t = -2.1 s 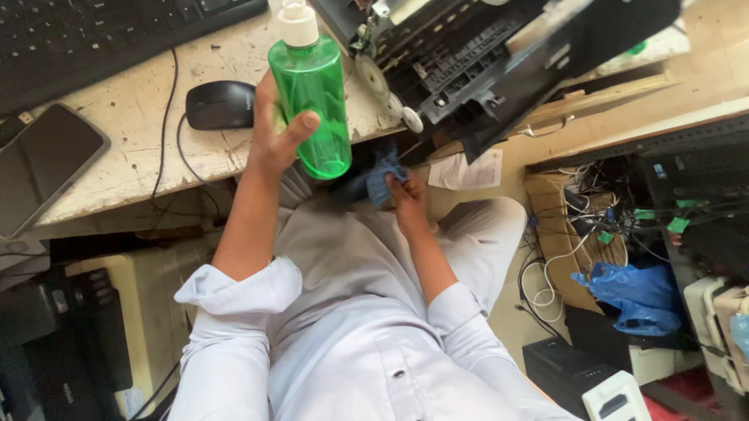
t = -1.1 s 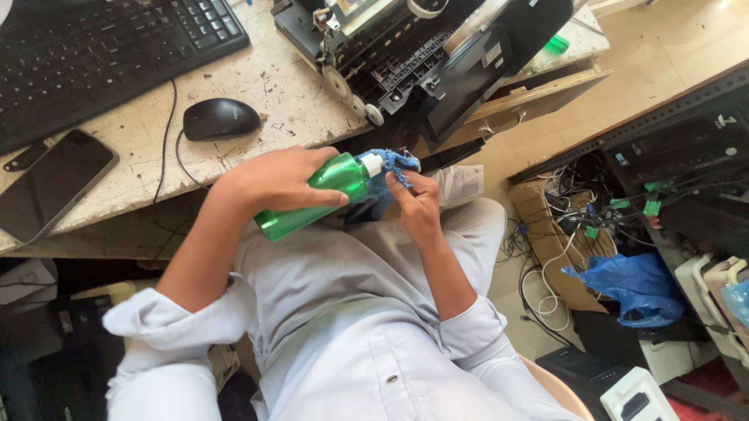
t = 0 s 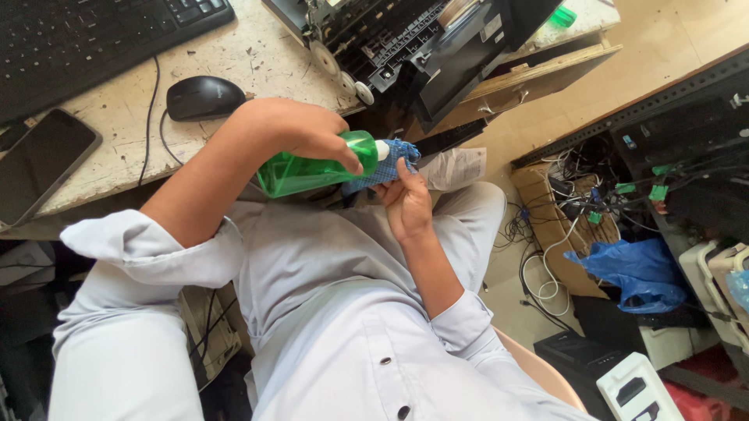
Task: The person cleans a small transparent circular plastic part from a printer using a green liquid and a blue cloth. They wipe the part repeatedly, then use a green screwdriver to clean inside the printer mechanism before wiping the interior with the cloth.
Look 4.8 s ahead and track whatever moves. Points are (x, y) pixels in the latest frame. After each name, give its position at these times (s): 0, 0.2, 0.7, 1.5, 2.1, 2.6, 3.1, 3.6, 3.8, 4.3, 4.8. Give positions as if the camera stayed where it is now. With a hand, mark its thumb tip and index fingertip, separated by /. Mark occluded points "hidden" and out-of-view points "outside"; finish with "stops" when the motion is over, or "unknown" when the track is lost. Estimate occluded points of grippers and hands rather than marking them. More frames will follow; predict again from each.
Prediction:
green liquid bottle with white cap: (316, 167) (321, 168) (322, 176) (304, 177) (316, 168) (306, 175) (318, 168) (253, 92) (235, 66) (234, 41) (234, 41)
blue checkered cloth: (391, 163) (394, 163) (397, 156) (383, 163) (395, 163) (387, 165) (400, 160) (389, 158) (379, 160) (383, 144) (404, 42)
left hand: (352, 174)/(330, 153) (359, 173)/(335, 151) (341, 187)/(338, 145) (329, 187)/(324, 156) (349, 175)/(313, 154) (344, 180)/(317, 159) (352, 176)/(330, 151) (286, 113)/(232, 54) (269, 86)/(191, 36) (292, 97)/(240, 81) (439, 163)/(447, 144)
right hand: (404, 158)/(387, 153) (409, 157)/(390, 151) (415, 155)/(394, 149) (404, 162)/(385, 157) (412, 160)/(388, 155) (407, 161)/(383, 156) (422, 156)/(401, 149) (434, 154)/(417, 144) (412, 146)/(404, 138) (436, 125)/(434, 108) (401, 15)/(413, 16)

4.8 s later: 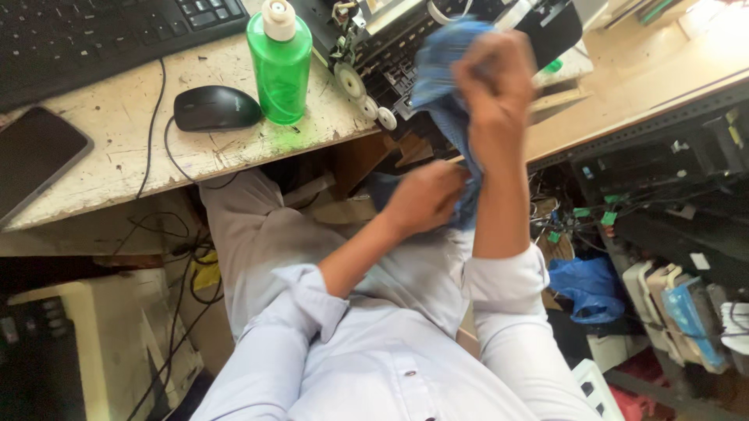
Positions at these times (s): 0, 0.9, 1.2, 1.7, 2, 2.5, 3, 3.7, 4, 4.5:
blue checkered cloth: (445, 88) (385, 90) (371, 77) (453, 94) stops
left hand: (455, 198)/(465, 181) (401, 131)/(381, 106) (400, 128)/(381, 105) (397, 130)/(386, 117) (398, 133)/(378, 108) (399, 131)/(382, 113) (396, 131)/(387, 115) (386, 146)/(398, 122) (399, 131)/(388, 116) (395, 133)/(390, 117)
right hand: (458, 68)/(474, 73) (394, 75)/(393, 50) (374, 78)/(383, 46) (363, 81)/(379, 48) stops

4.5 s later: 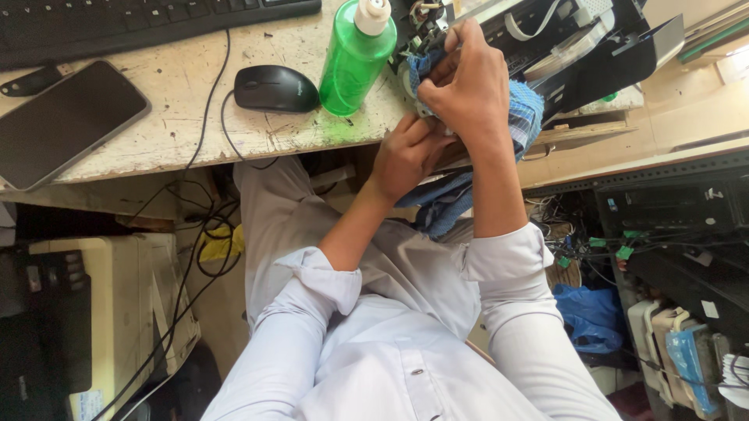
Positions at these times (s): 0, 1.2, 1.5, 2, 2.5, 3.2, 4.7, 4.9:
blue checkered cloth: (524, 115) (524, 115) (526, 115) (526, 117) (528, 117) (462, 69) (522, 110) (523, 108)
left hand: (446, 142)/(445, 125) (450, 138)/(436, 128) (436, 151)/(455, 133) (437, 152)/(453, 130) (434, 153)/(453, 130) (437, 131)/(436, 110) (421, 109)/(422, 66) (424, 123)/(414, 93)
right hand: (428, 80)/(452, 53) (427, 81)/(452, 57) (429, 80)/(456, 54) (429, 79)/(456, 53) (430, 80)/(455, 57) (455, 50)/(476, 39) (436, 69)/(451, 53) (429, 72)/(452, 51)

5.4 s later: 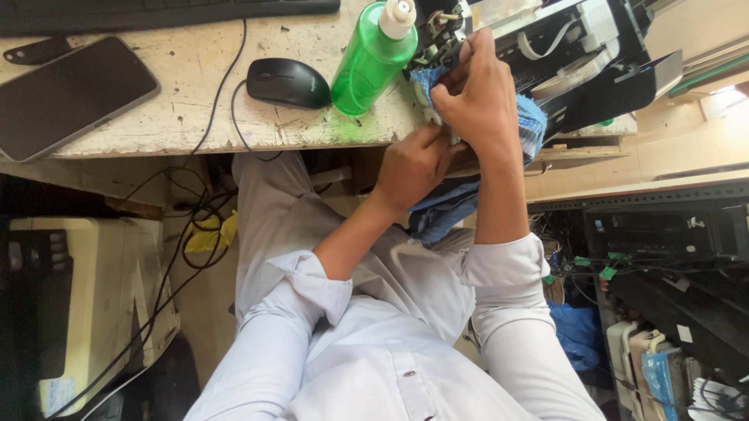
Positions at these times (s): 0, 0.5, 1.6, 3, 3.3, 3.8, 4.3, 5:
blue checkered cloth: (529, 125) (528, 127) (529, 130) (532, 171) (535, 187) (538, 187) (522, 182) (533, 166)
transparent plastic disc: hidden hidden hidden (499, 158) (505, 172) (506, 182) (499, 176) (518, 166)
left hand: (458, 149)/(450, 136) (455, 152)/(454, 139) (441, 156)/(462, 134) (495, 203)/(500, 136) (510, 204)/(567, 151) (508, 185)/(509, 175) (505, 183)/(506, 170) (514, 171)/(517, 166)
right hand: (441, 83)/(466, 58) (439, 85)/(467, 59) (441, 83)/(470, 60) (534, 164)/(582, 164) (540, 178)/(583, 166) (540, 186)/(579, 166) (520, 194)/(563, 154) (536, 178)/(566, 161)

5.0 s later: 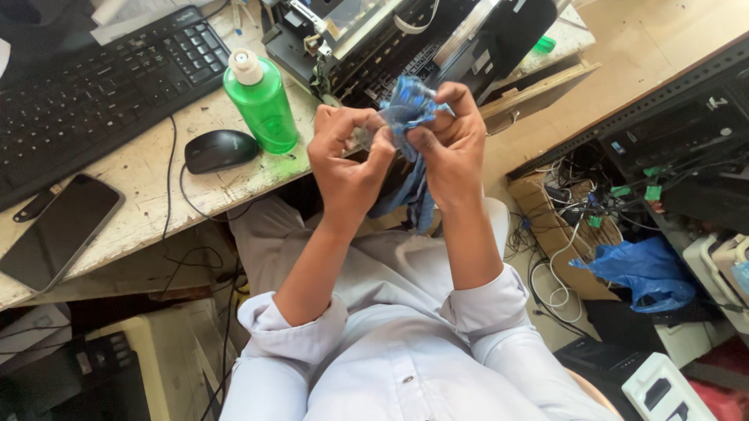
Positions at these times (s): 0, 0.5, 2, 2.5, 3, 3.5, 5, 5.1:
blue checkered cloth: (411, 119) (418, 120) (418, 129) (417, 126) (414, 119) (431, 106) (412, 124) (415, 119)
left hand: (385, 133)/(382, 128) (398, 133)/(393, 131) (398, 150)/(391, 138) (401, 143)/(395, 134) (395, 140)/(390, 137) (381, 132)/(377, 131) (403, 150)/(393, 132) (405, 141)/(397, 131)
right hand: (415, 130)/(443, 101) (412, 134)/(457, 106) (422, 137)/(457, 112) (421, 126)/(465, 113) (414, 122)/(459, 116) (448, 100)/(472, 100) (414, 126)/(462, 110) (417, 114)/(462, 109)

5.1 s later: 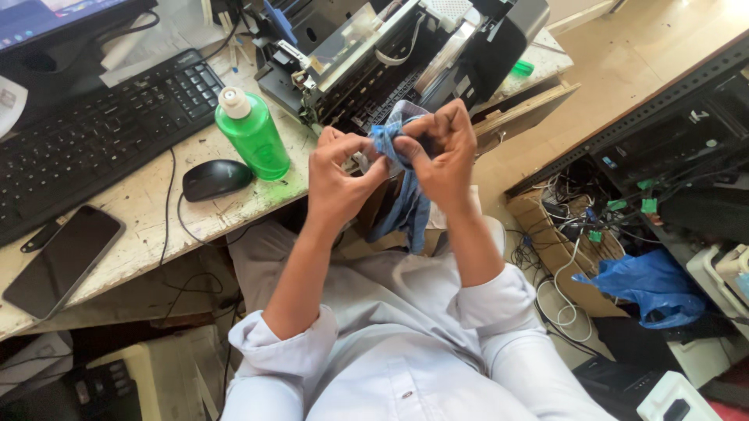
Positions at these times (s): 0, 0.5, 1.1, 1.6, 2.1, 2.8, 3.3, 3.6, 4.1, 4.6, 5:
blue checkered cloth: (394, 140) (399, 122) (428, 132) (402, 143) (394, 132) (390, 127) (390, 134) (396, 134) (395, 137) (391, 132) (382, 120)
transparent plastic disc: (374, 154) (383, 154) (377, 143) (380, 150) (385, 148) (383, 148) (372, 148) (375, 142) (372, 147) (372, 139) (382, 144)
left hand: (387, 161)/(379, 152) (394, 152)/(387, 151) (379, 144)/(375, 146) (391, 149)/(384, 143) (391, 146)/(386, 140) (389, 145)/(382, 138) (384, 152)/(377, 150) (381, 144)/(376, 139) (383, 153)/(378, 139) (376, 141)/(371, 134) (398, 157)/(391, 153)
right hand: (397, 135)/(438, 129) (422, 113)/(451, 125) (446, 122)/(460, 105) (399, 140)/(412, 113) (399, 124)/(446, 120) (399, 113)/(438, 118) (391, 132)/(435, 114) (400, 127)/(442, 121) (397, 136)/(436, 129) (397, 130)/(434, 126) (393, 118)/(430, 118)

